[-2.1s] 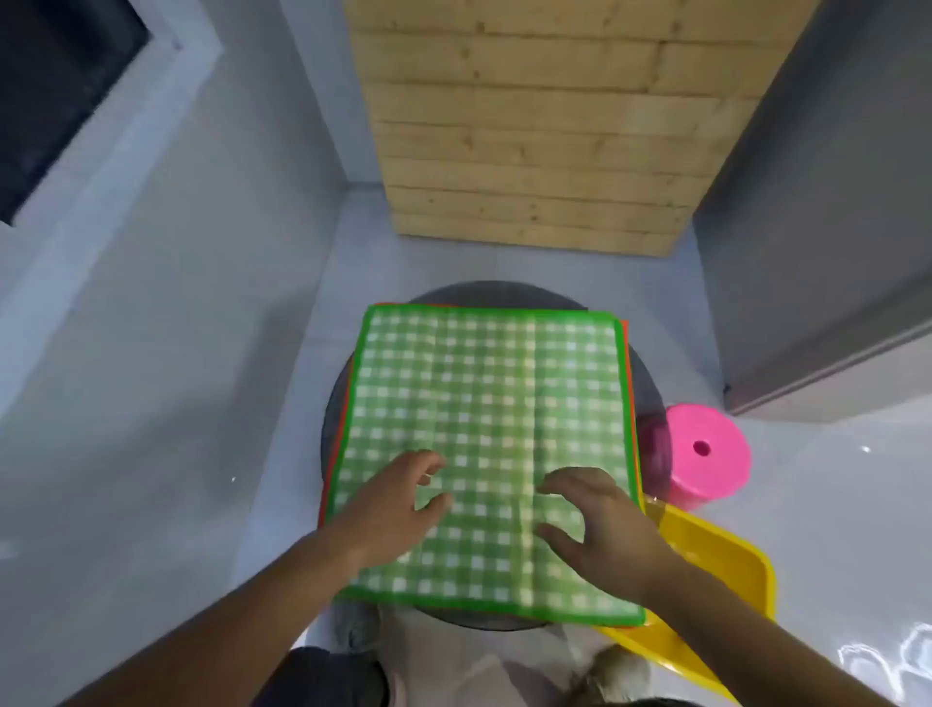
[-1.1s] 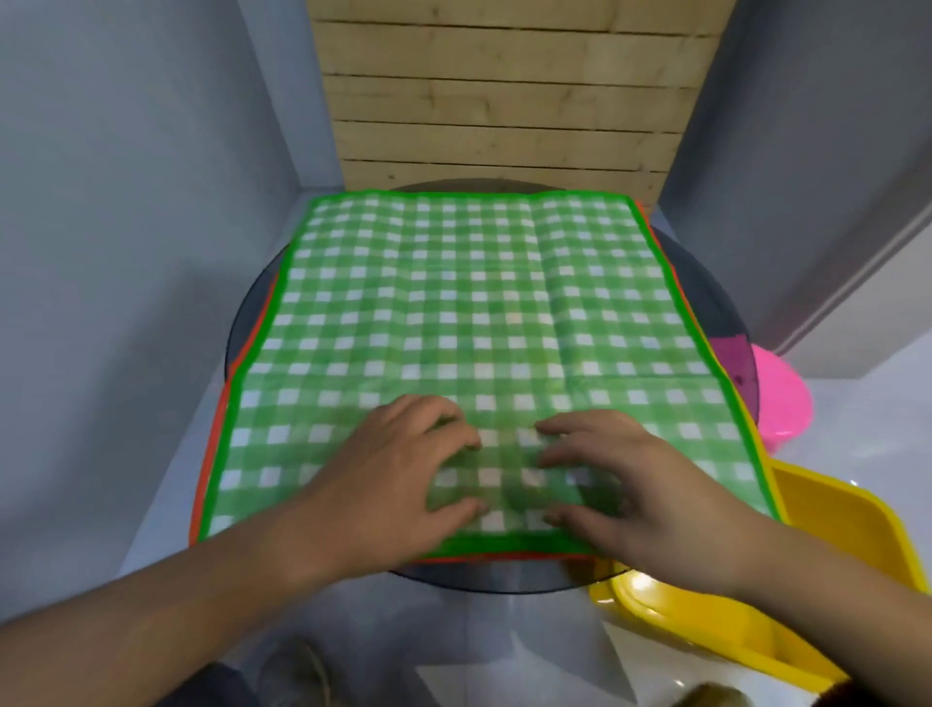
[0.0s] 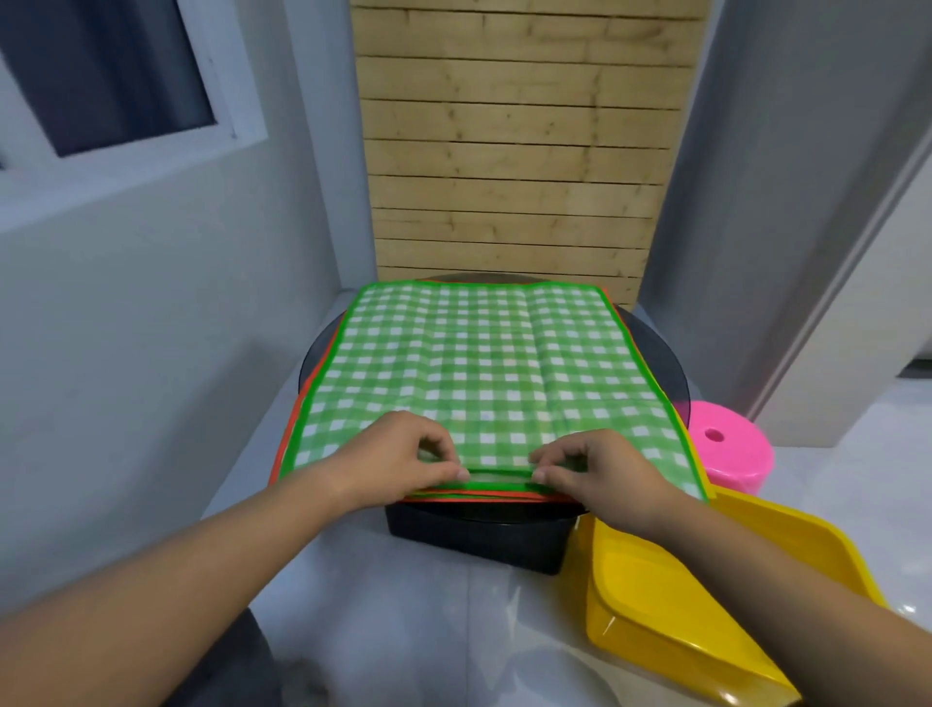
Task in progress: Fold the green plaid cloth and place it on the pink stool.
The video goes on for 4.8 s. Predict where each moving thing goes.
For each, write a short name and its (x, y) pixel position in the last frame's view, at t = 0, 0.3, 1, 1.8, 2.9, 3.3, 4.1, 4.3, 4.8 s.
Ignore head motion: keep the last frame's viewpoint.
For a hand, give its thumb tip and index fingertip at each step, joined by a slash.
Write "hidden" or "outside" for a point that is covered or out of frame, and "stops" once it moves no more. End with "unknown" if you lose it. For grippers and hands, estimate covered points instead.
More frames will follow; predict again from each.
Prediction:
green plaid cloth: (488, 372) (491, 371) (497, 371) (490, 390) (490, 384) (495, 380) (485, 394) (487, 393) (490, 381)
left hand: (470, 475)/(456, 473) (468, 462)/(455, 467) (464, 298)/(457, 301) (455, 347)/(451, 353) (463, 339)/(455, 341) (465, 313)/(457, 291) (481, 424)/(492, 387) (482, 407)/(481, 369) (458, 382)/(445, 367)
right hand: (533, 475)/(536, 481) (548, 459)/(548, 469) (547, 304)/(550, 310) (525, 338)/(536, 342) (512, 264)/(521, 275) (523, 307)/(531, 308) (523, 433)/(526, 425) (525, 426)/(527, 429) (566, 380)/(565, 392)

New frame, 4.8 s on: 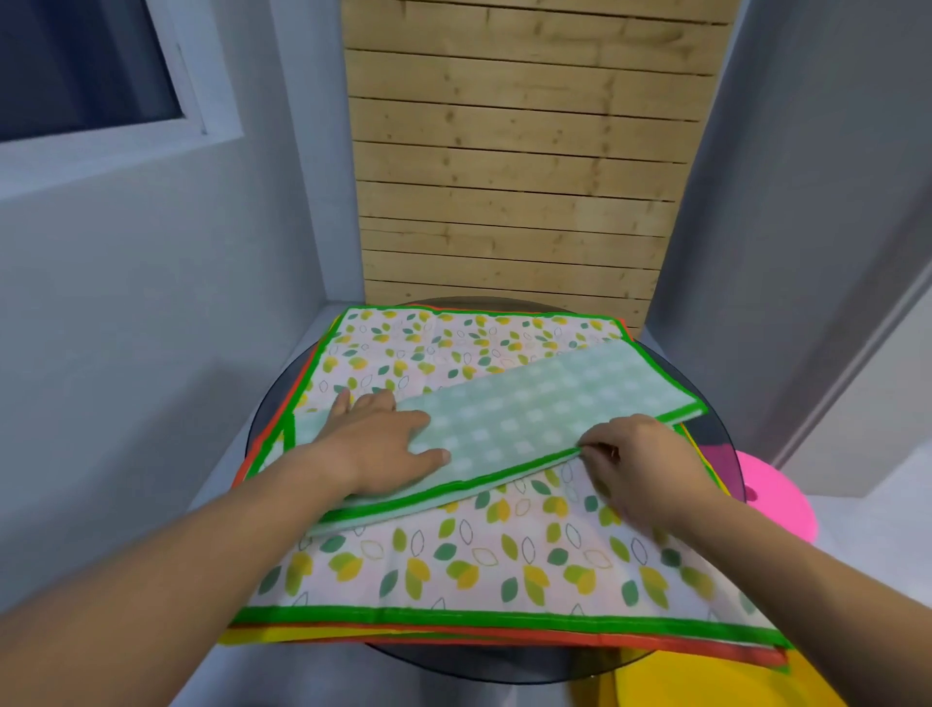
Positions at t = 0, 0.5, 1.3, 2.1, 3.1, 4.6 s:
green plaid cloth: (488, 427) (483, 427) (522, 462) (520, 476) (533, 418) (516, 437)
left hand: (451, 448)/(434, 420) (447, 455)/(427, 412) (522, 581)/(536, 504) (529, 642)/(542, 541) (484, 483)/(492, 443) (482, 494)/(455, 439)
right hand: (587, 446)/(586, 460) (540, 432)/(557, 421) (559, 541)/(563, 530) outside/(581, 659) (587, 383)/(599, 394) (568, 495)/(571, 471)

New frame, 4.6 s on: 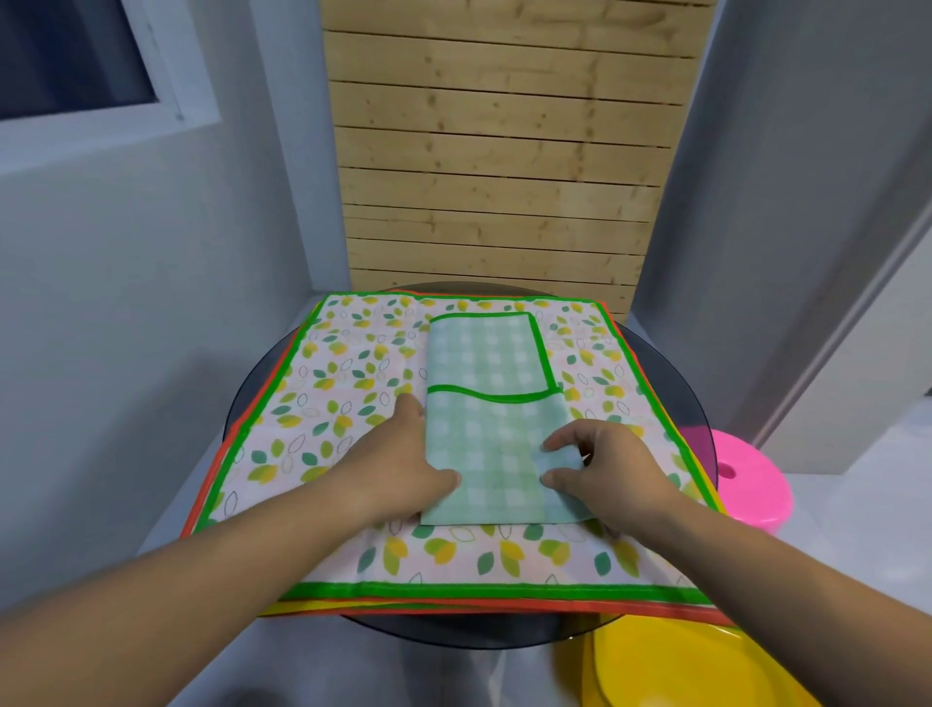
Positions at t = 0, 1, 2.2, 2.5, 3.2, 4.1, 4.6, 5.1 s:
green plaid cloth: (492, 415) (495, 418) (490, 406) (500, 392) (501, 419) (505, 423) (505, 422) (513, 423)
left hand: (458, 471)/(432, 419) (493, 521)/(476, 433) (453, 477)/(462, 431) (437, 426)/(451, 420) (465, 443)/(445, 410) (462, 452)/(463, 409) (462, 433)/(445, 398) (471, 430)/(452, 409)
right hand: (544, 470)/(547, 448) (555, 512)/(558, 449) (565, 396)/(561, 418) (556, 384)/(551, 368) (551, 442)/(552, 412) (552, 466)/(555, 431) (568, 441)/(574, 408) (571, 427)/(589, 405)

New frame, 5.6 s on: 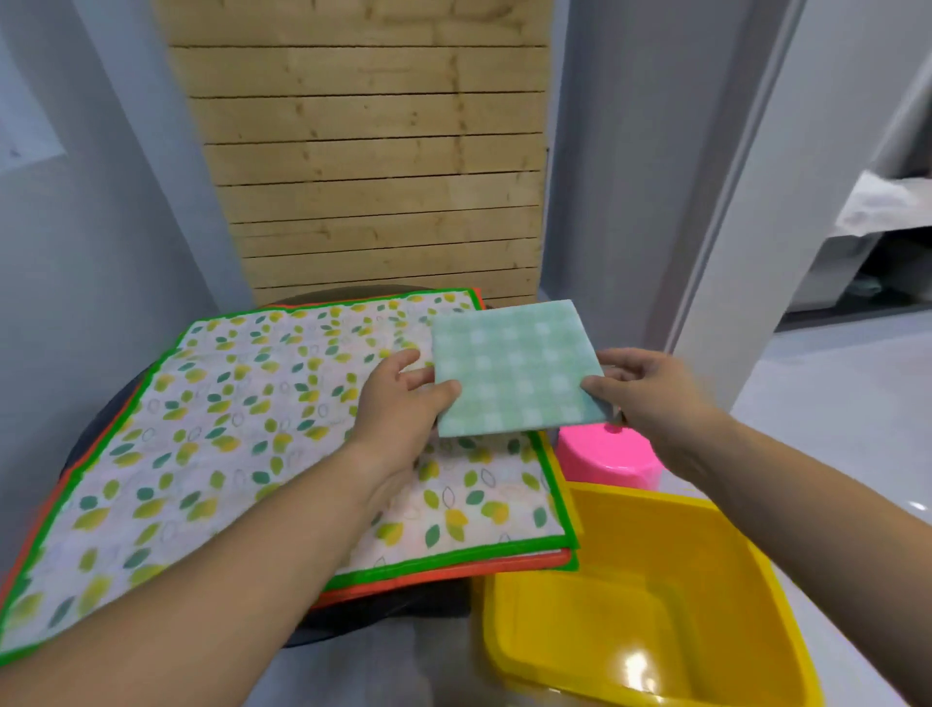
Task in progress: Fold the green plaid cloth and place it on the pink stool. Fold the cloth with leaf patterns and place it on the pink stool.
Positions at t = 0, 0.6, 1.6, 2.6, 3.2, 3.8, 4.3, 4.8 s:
green plaid cloth: (517, 367) (679, 430) (615, 424) (625, 420) stops
leaf-patterned cloth: (299, 423) (299, 423) (299, 423) (299, 423) (299, 423) (228, 451) (190, 443) (212, 399)
left hand: (456, 385)/(421, 352) (668, 454)/(621, 418) (604, 430)/(568, 409) (378, 468)/(375, 457) (274, 621)/(294, 547) (269, 607)/(278, 548) (233, 562)/(222, 563) (203, 420)/(198, 434)
right hand: (587, 384)/(587, 365) (744, 444)/(737, 434) (659, 433)/(677, 423) (461, 454)/(457, 450) (343, 606)/(339, 559) (337, 575)/(341, 576) (330, 512)/(330, 526) (321, 408)/(332, 413)

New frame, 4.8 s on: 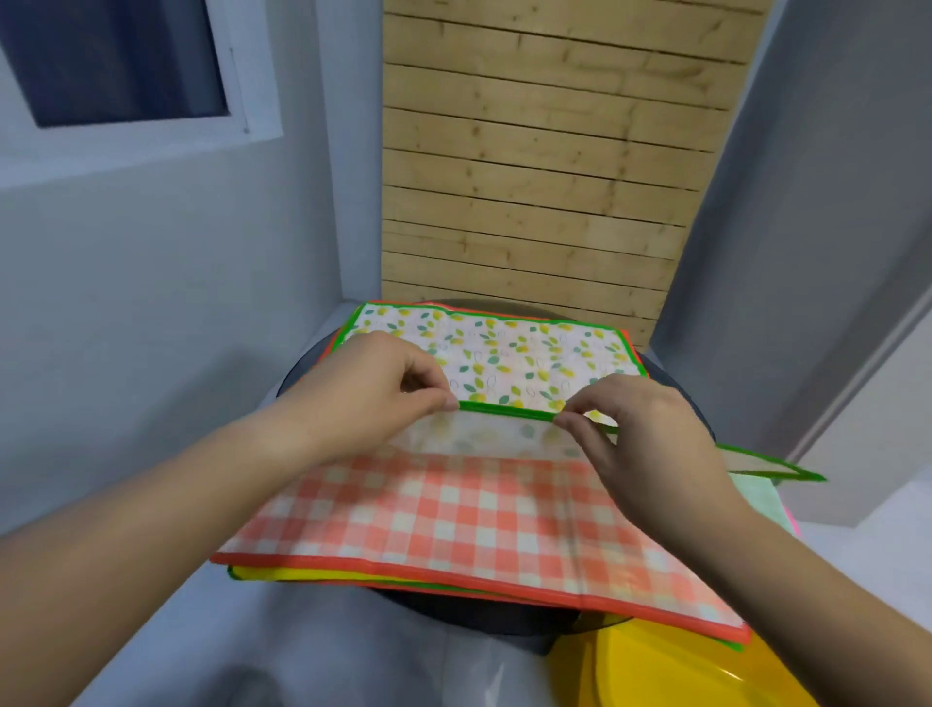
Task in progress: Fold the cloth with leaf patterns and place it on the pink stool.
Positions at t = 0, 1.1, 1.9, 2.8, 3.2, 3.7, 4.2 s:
leaf-patterned cloth: (498, 386) (492, 408) (486, 421) (497, 409) (502, 400) (495, 409) (493, 416)
left hand: (455, 400)/(450, 411) (462, 349)/(461, 359) (464, 351)/(458, 358) (465, 351)/(457, 356) (473, 345)/(469, 346) (485, 424)/(489, 390) (470, 434)/(482, 407)
right hand: (561, 416)/(566, 423) (520, 361)/(529, 370) (529, 317)/(538, 325) (546, 277)/(547, 285) (562, 299)/(564, 305) (563, 439)/(566, 443) (566, 457)/(563, 457)

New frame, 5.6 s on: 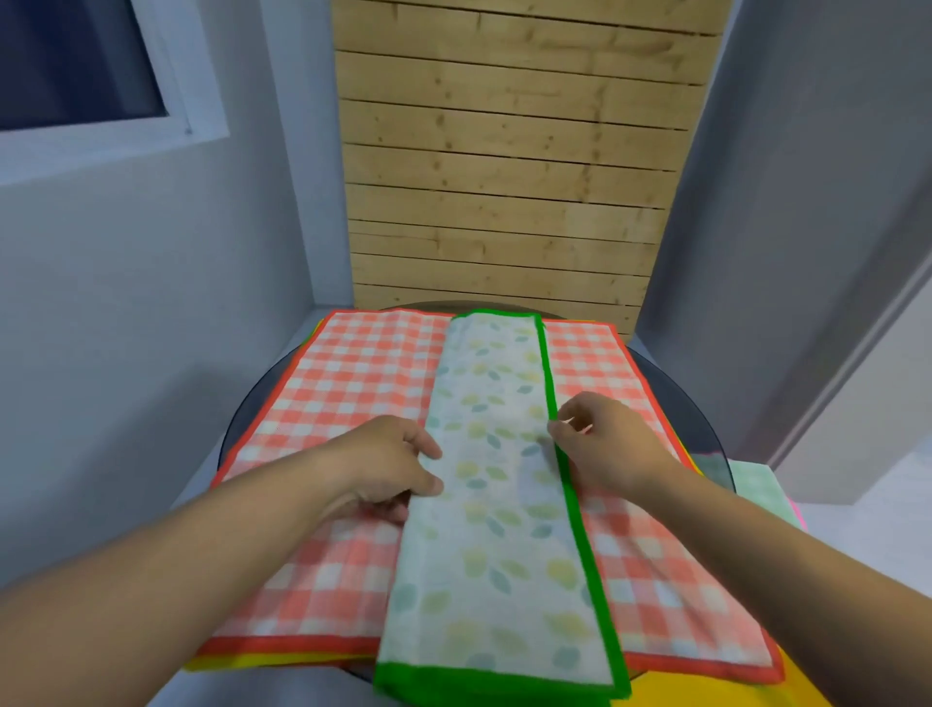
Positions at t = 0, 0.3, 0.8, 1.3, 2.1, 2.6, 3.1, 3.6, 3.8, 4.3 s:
leaf-patterned cloth: (492, 452) (499, 456) (503, 466) (500, 470) (498, 468) (487, 443) (497, 431) (495, 424) (498, 428) (498, 438)
left hand: (436, 484)/(435, 459) (453, 471)/(440, 438) (500, 625)/(511, 524) (491, 640)/(509, 532) (500, 594)/(505, 539) (450, 576)/(481, 494) (448, 479)/(467, 479) (447, 453)/(451, 461) (459, 481)/(440, 435) (455, 498)/(444, 478)
right hand: (548, 418)/(556, 417) (555, 474)/(571, 439) (577, 574)/(572, 526) (582, 693)/(563, 613) (575, 638)/(558, 611) (573, 515)/(557, 518) (603, 408)/(529, 437) (556, 478)/(559, 446) (555, 478)/(572, 420) (556, 500)/(552, 490)

